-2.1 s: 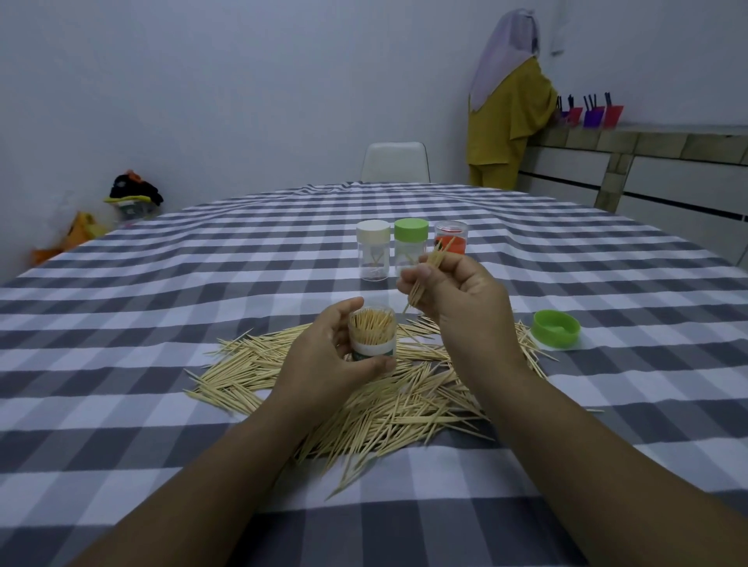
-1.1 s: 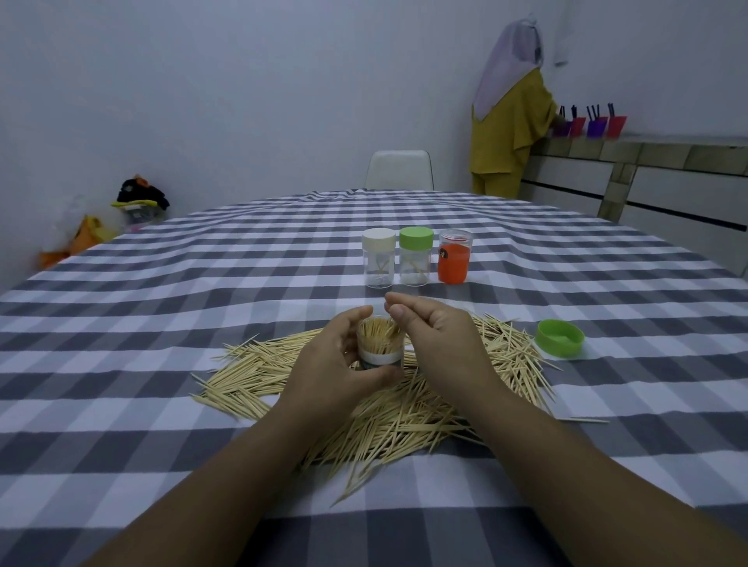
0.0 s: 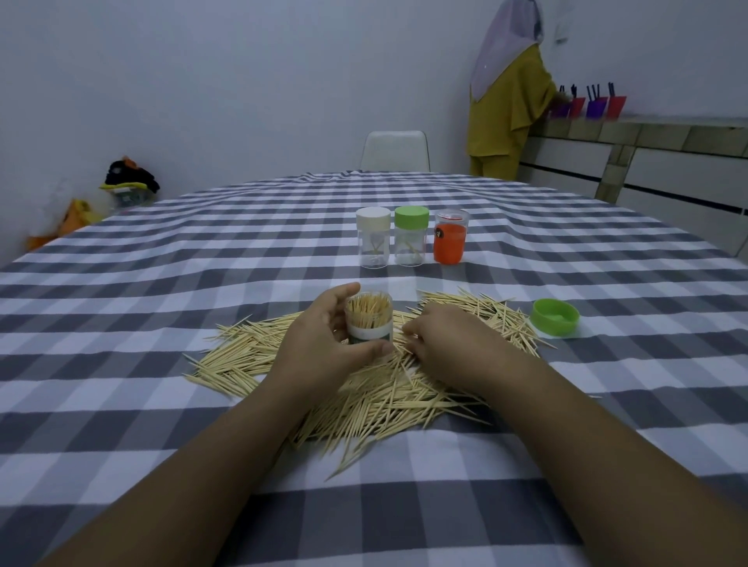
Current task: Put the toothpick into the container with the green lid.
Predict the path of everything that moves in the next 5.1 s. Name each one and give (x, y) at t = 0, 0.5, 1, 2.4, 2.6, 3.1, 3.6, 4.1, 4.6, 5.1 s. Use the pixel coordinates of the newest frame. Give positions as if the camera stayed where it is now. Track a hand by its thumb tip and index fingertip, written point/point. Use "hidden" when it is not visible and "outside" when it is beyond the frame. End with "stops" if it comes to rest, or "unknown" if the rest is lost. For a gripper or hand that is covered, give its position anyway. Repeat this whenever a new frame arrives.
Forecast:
bunch of toothpicks: hidden hidden (407, 337) (390, 302) hidden hidden hidden hidden hidden hidden
bunch of toothpicks: hidden hidden hidden hidden hidden hidden hidden (447, 287) (425, 264) (387, 313)
left hand: (391, 352)/(359, 283) (385, 344)/(354, 278) (383, 342)/(349, 277) (394, 353)/(365, 285) (394, 354)/(364, 284) (395, 354)/(364, 284) (394, 350)/(362, 281) (394, 352)/(363, 283) (403, 360)/(374, 286) (401, 356)/(375, 286)
right hand: (407, 338)/(407, 341) (406, 342)/(401, 336) (419, 329)/(418, 329) (407, 266)/(391, 252) (389, 288)/(370, 272) (453, 366)/(431, 332) (457, 347)/(450, 347) (439, 276)/(427, 279) (417, 253)/(403, 258) (389, 278)/(374, 264)

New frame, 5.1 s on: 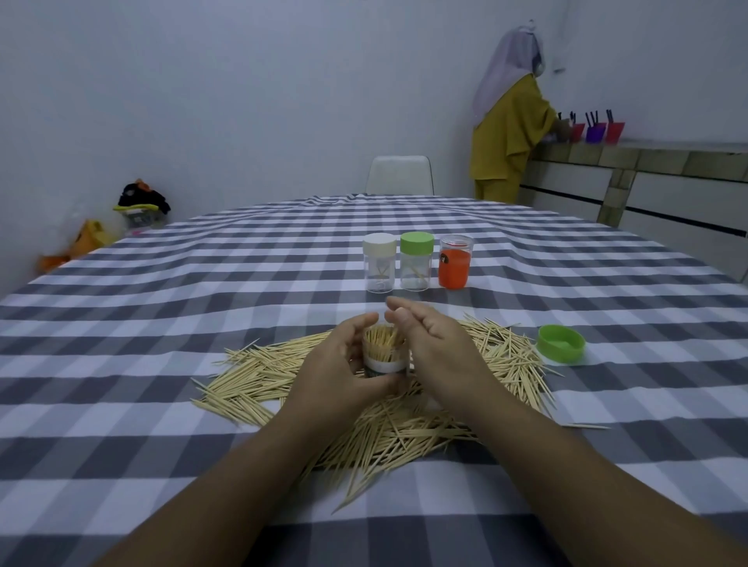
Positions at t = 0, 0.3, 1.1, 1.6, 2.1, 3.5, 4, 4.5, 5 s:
bunch of toothpicks: hidden hidden hidden (451, 372) (455, 327) (398, 326) (391, 337) hidden hidden
right hand: (396, 305)/(381, 291) (385, 307)/(375, 288) (493, 364)/(462, 330) (468, 371)/(467, 372) (442, 314)/(434, 323) (408, 299)/(397, 283) (387, 308)/(376, 290) (397, 304)/(383, 303) (467, 374)/(451, 352)

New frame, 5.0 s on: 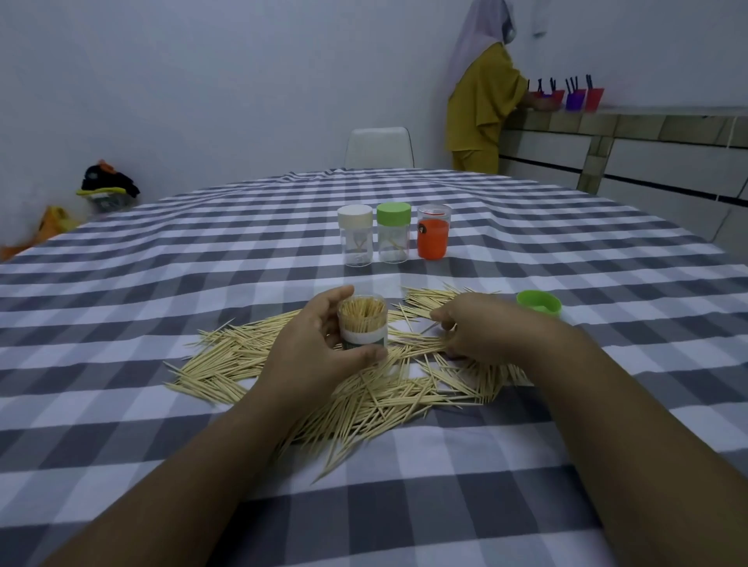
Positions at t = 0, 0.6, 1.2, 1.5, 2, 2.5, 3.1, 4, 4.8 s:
bunch of toothpicks: hidden hidden (407, 274) (407, 257) (383, 288) (372, 305) hidden hidden hidden
right hand: (446, 342)/(431, 322) (436, 349)/(429, 343) (405, 254)/(394, 256) (404, 249)/(395, 247) (389, 266)/(381, 241) (375, 274)/(363, 255) (370, 284)/(360, 264) (352, 296)/(339, 311) (506, 310)/(521, 300)

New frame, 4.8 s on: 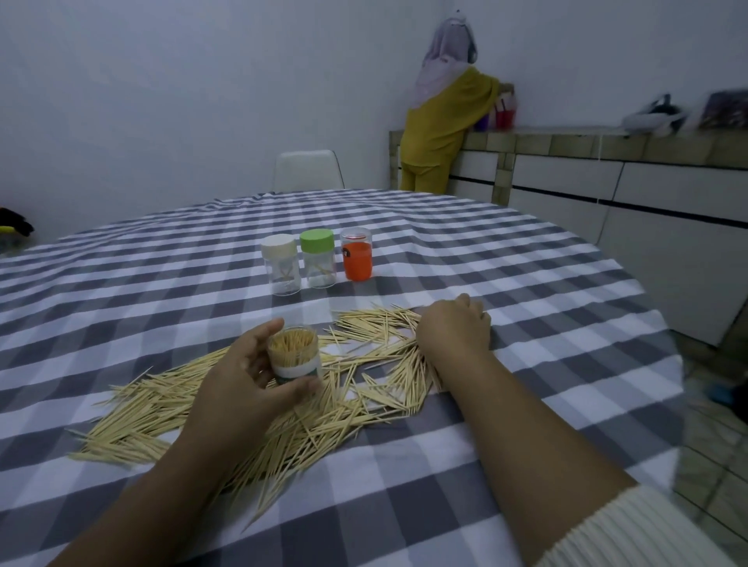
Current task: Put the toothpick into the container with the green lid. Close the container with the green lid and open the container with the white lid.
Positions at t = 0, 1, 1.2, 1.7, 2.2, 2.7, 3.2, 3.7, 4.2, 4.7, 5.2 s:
labeled toothpick container: (296, 359) (296, 357) (296, 359) (292, 361) (291, 363) (293, 366) (295, 367) (297, 368) (291, 365) (232, 305) (244, 286)
green lid: hidden (307, 316) (292, 320) (278, 330) (278, 330) (277, 332) (286, 329) (288, 330) (282, 329) (215, 267) (235, 256)
left hand: (318, 387)/(286, 315) (318, 389)/(286, 320) (317, 390)/(291, 324) (315, 385)/(290, 324) (315, 378)/(277, 306) (311, 376)/(276, 306) (314, 377)/(281, 307) (312, 379)/(280, 310) (303, 370)/(273, 308) (245, 295)/(204, 249) (255, 278)/(222, 239)
right hand: (428, 322)/(442, 310) (287, 319)/(315, 303) (279, 326)/(305, 312) (267, 361)/(279, 317) (282, 348)/(271, 314) (267, 355)/(275, 316) (264, 344)/(292, 297) (270, 347)/(282, 298) (263, 348)/(279, 306) (265, 275)/(268, 251) (261, 257)/(275, 234)

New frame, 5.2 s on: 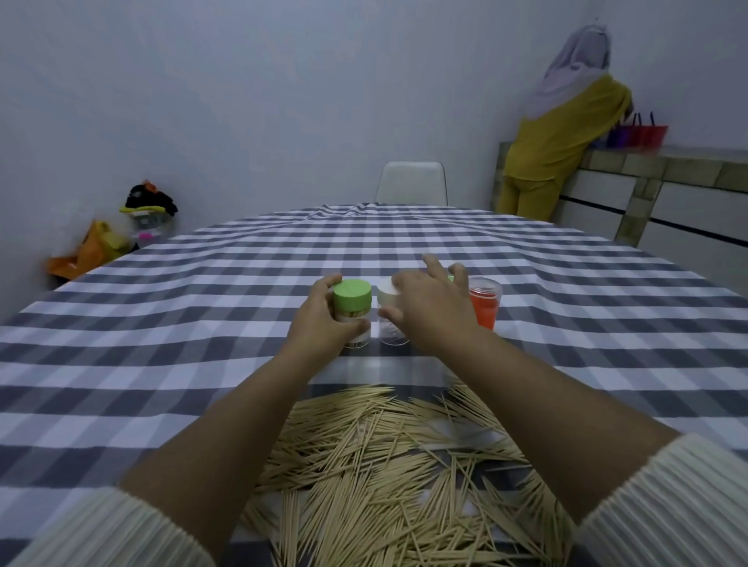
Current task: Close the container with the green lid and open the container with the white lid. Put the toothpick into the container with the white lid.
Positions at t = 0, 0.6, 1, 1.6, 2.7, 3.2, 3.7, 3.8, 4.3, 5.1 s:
clear plastic container: (392, 326) (404, 369) (420, 421) (419, 433) (430, 441) (431, 441) (427, 433) (425, 432) (424, 430) (422, 427)
white lid: (388, 292) (407, 333) (427, 391) (428, 414) (496, 408) (564, 420) (617, 430) stops
left hand: (367, 321)/(340, 273) (367, 341)/(327, 288) (444, 453)/(424, 391) (449, 467)/(425, 388) (462, 483)/(431, 391) (459, 485)/(436, 400) (456, 473)/(430, 388) (456, 472)/(430, 387) (450, 465)/(424, 390) (448, 464)/(421, 388)
right hand: (378, 301)/(393, 274) (384, 345)/(406, 306) (397, 408)/(425, 341) (405, 424)/(419, 353) (468, 406)/(458, 344) (588, 397)/(597, 395) (539, 388)/(531, 354) (525, 397)/(513, 358) (496, 405)/(488, 406) (475, 369)/(467, 381)

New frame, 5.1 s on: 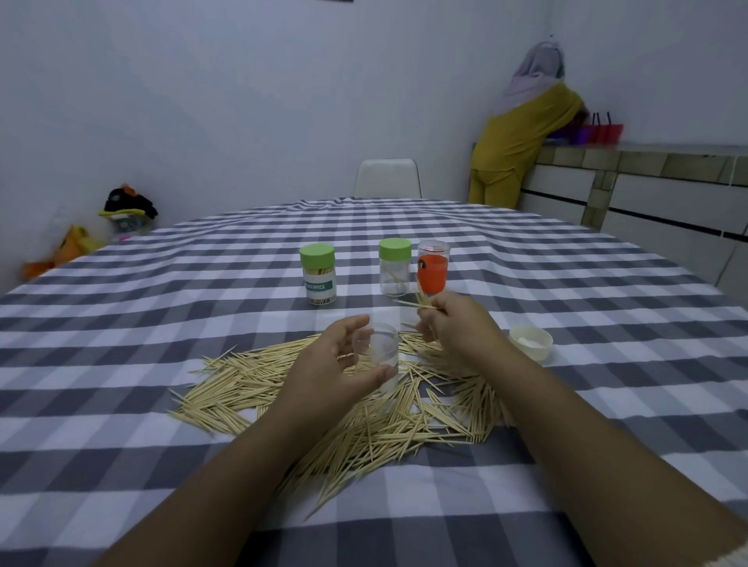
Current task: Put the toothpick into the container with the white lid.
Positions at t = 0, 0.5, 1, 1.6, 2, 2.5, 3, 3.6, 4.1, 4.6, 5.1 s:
bunch of toothpicks: (418, 305) (433, 285) (439, 273) (395, 305) (370, 341) (370, 346) (373, 348) (373, 350) (373, 350) hidden hidden
bunch of toothpicks: hidden hidden hidden hidden hidden hidden hidden (414, 346) (422, 301) (399, 306) (374, 345)
left hand: (394, 372)/(372, 316) (396, 371)/(373, 314) (398, 371)/(373, 311) (393, 363)/(365, 307) stops
right hand: (421, 305)/(415, 317) (437, 265)/(423, 263) (447, 256)/(429, 253) (394, 291)/(376, 294) (380, 300)/(361, 304) (380, 317)/(367, 310) (433, 336)/(420, 315) (430, 351)/(424, 334) (419, 286)/(405, 289) (400, 290)/(383, 293) (392, 300)/(380, 304)

